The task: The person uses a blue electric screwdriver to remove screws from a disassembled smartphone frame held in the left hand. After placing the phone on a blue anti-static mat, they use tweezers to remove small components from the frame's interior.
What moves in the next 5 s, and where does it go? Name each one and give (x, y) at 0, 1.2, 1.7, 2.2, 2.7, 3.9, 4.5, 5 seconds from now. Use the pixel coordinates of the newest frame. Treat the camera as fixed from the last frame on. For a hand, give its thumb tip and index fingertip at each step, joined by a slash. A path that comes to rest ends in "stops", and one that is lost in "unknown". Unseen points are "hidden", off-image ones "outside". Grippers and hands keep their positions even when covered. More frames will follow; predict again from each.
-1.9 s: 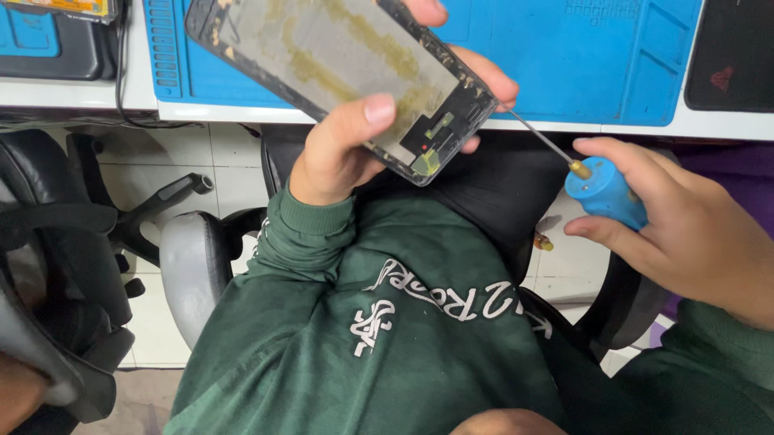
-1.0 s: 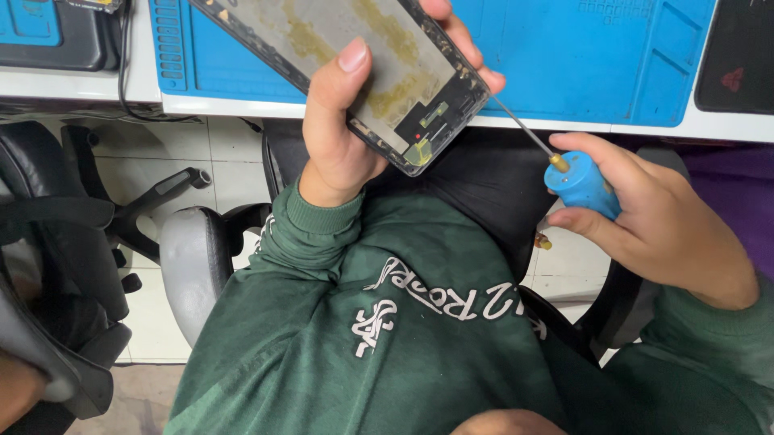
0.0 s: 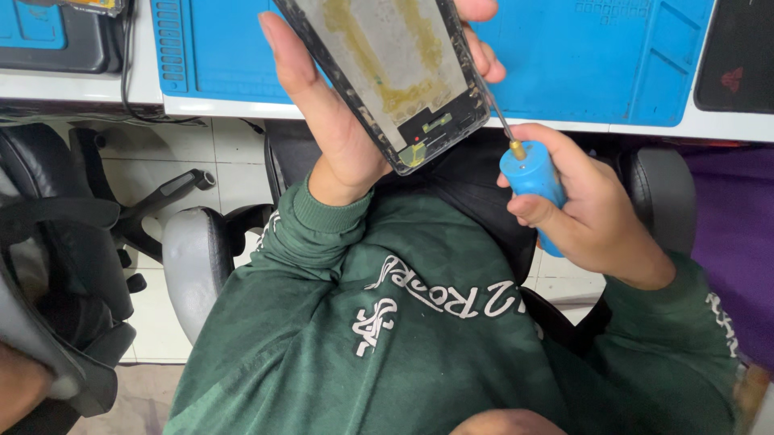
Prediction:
black smartphone frame: (373, 36) (365, 24) (343, 5) (351, 10) (363, 14) (390, 27) (399, 32) (402, 40)
blue electric screwdriver: (533, 184) (515, 220) (512, 214) (512, 206) (516, 195) (517, 195) (524, 190) (522, 189)
left hand: (248, 31)/(455, 37) (223, 10)/(426, 24) outside/(434, 6) (224, 2)/(443, 2) (245, 11)/(457, 9) (278, 16)/(469, 15) (293, 14)/(475, 17) (300, 23)/(477, 25)
right hand: (512, 203)/(513, 137) (498, 239)/(493, 177) (500, 230)/(493, 171) (504, 220)/(494, 162) (506, 210)/(498, 149) (508, 213)/(500, 146) (516, 208)/(507, 139) (512, 208)/(506, 140)

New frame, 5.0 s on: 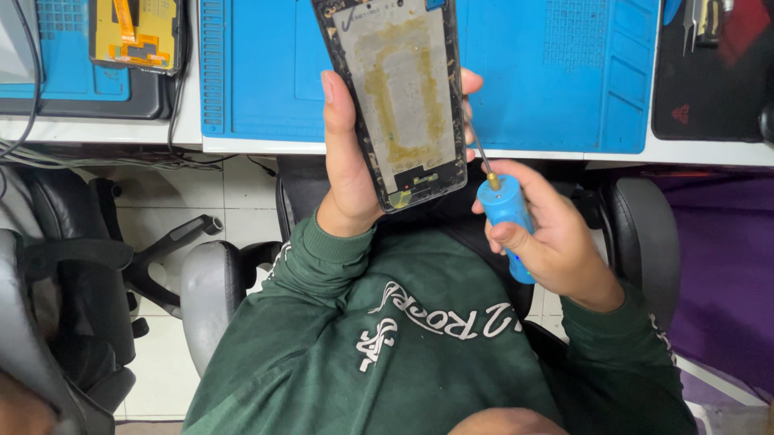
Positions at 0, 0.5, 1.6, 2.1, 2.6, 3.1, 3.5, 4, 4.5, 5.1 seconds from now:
black smartphone frame: (393, 88) (393, 91) (404, 100) (402, 103) (378, 95) (384, 102) (387, 105) (389, 103) (374, 101) (380, 101)
blue electric screwdriver: (504, 210) (504, 211) (504, 210) (505, 210) (493, 239) (493, 229) (496, 220) (497, 220) (498, 232) (492, 232)
left hand: (313, 77)/(453, 76) (320, 81)/(438, 60) (324, 83)/(435, 72) (328, 86)/(436, 63) (288, 79)/(414, 59) (296, 89)/(423, 74) (302, 97)/(425, 77) (300, 90)/(425, 77) (281, 89)/(413, 67) (290, 86)/(420, 74)
right hand: (496, 226)/(489, 169) (492, 227)/(486, 169) (494, 227)/(488, 168) (495, 228)/(491, 167) (489, 263)/(477, 196) (492, 244)/(478, 185) (492, 238)/(483, 177) (494, 238)/(485, 176) (493, 247)/(484, 188) (486, 250)/(478, 191)

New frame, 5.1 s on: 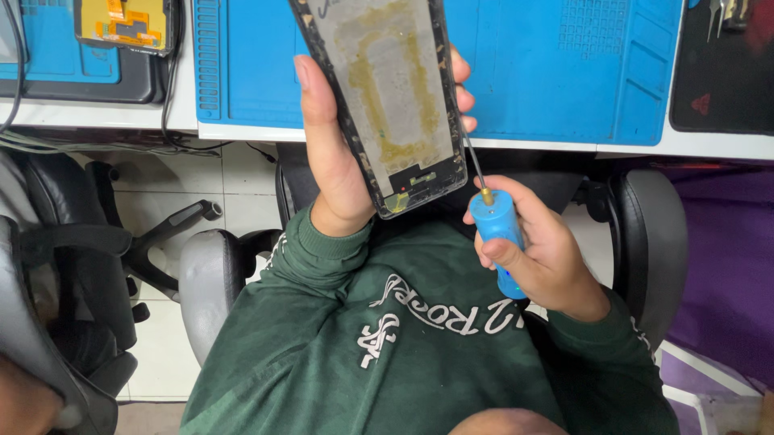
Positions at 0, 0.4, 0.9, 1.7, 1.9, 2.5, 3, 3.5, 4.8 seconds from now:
black smartphone frame: (382, 87) (402, 94) (411, 99) (408, 107) (446, 172) (459, 151) (401, 125) (412, 140) (415, 141)
blue electric screwdriver: (497, 225) (503, 215) (510, 207) (504, 209) (498, 221) (501, 264) (506, 247) (500, 236) (498, 215)
left hand: (285, 69)/(425, 57) (312, 73)/(442, 65) (321, 80)/(448, 77) (331, 102)/(434, 55) (369, 118)/(427, 61) (448, 134)/(490, 112) (342, 103)/(439, 92) (317, 94)/(447, 90) (329, 78)/(462, 88)
right hand: (491, 244)/(483, 182) (496, 234)/(489, 169) (503, 226)/(497, 159) (498, 230)/(494, 166) (491, 243)/(483, 186) (461, 230)/(480, 156) (504, 265)/(489, 206) (494, 251)/(480, 195) (486, 229)/(484, 175)

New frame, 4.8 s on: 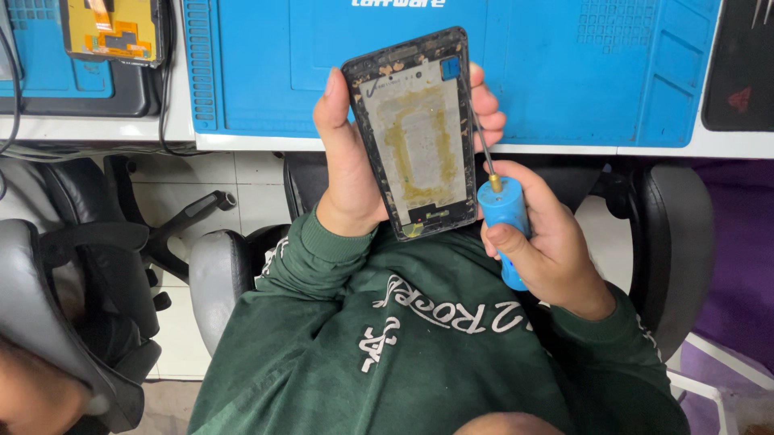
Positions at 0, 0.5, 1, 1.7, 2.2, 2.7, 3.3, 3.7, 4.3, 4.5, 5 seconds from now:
black smartphone frame: (415, 137) (422, 142) (422, 149) (413, 146) (411, 152) (416, 155) (418, 155) (421, 158) stops
blue electric screwdriver: (504, 214) (510, 208) (515, 201) (510, 207) (504, 221) (502, 218) (506, 218) (512, 212) (519, 205) stops
left hand: (321, 69)/(466, 78) (331, 78)/(467, 88) (335, 72)/(459, 75) (321, 75)/(449, 70) (319, 87)/(425, 56) (327, 95)/(424, 60) (326, 87)/(424, 59) (331, 88)/(433, 63) (336, 88)/(443, 67) (339, 87)/(442, 68) (339, 85)/(451, 56)
right hand: (491, 229)/(490, 170) (496, 220)/(499, 160) (497, 213)/(504, 150) (493, 219)/(498, 157) (487, 238)/(488, 171) (487, 234)/(486, 169) (490, 233)/(492, 167) (497, 227)/(502, 162) (500, 222)/(506, 154) stops

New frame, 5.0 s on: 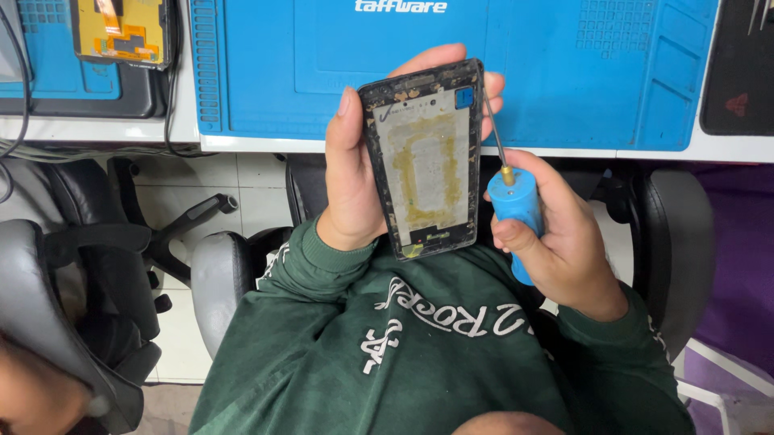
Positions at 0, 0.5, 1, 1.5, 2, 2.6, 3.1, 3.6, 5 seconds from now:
blue electric screwdriver: (516, 207) (504, 214) (512, 208) (538, 210) (559, 198) (560, 201) (502, 217) (498, 220) (495, 218)
left hand: (343, 87)/(451, 61) (340, 94)/(437, 74) (346, 91)/(446, 77) (345, 80)/(437, 84) (353, 81)/(445, 84) (351, 83)/(443, 80) (345, 111)/(429, 88) (331, 98)/(422, 92) (352, 115)/(405, 78)
right hand: (498, 222)/(506, 156) (487, 228)/(493, 167) (491, 225)/(502, 163) (510, 235)/(524, 158) (527, 224)/(547, 146) (528, 229)/(546, 149) (482, 235)/(491, 171) (480, 233)/(486, 174) (511, 222)/(491, 159)

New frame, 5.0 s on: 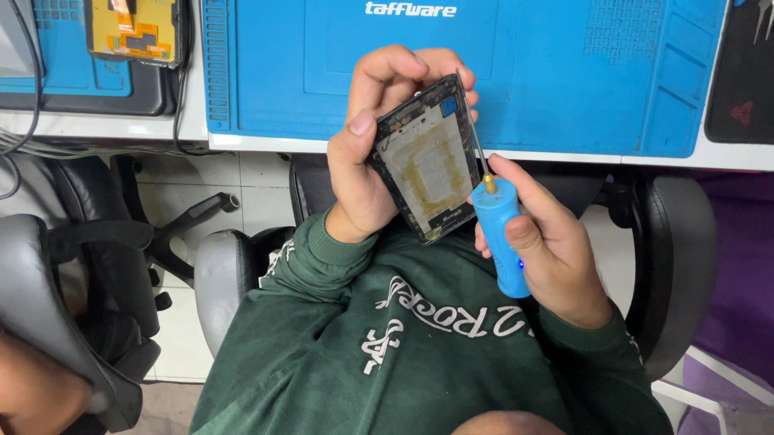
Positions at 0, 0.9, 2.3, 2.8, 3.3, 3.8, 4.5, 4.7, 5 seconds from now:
black smartphone frame: (427, 162) (423, 161) (415, 176) (413, 186) (414, 194) (421, 196) (441, 201) (435, 196) (428, 191)
blue electric screwdriver: (499, 220) (504, 215) (563, 196) (597, 175) (602, 172) (590, 166) (568, 161) (582, 162) (607, 171)
left hand: (361, 115)/(414, 81) (354, 108)/(409, 85) (370, 85)/(428, 95) (383, 83)/(433, 119) (397, 86)/(442, 130) (408, 88)/(456, 133) (425, 83)/(482, 134) (416, 73)/(471, 128) (410, 69)/(458, 122)
right hand: (515, 223)/(496, 162) (510, 220)/(499, 161) (543, 219)/(558, 150) (580, 217)/(598, 134) (590, 218)/(599, 126) (582, 211)/(590, 124) (562, 207)/(565, 118) (570, 209)/(579, 121) (590, 214)/(608, 124)

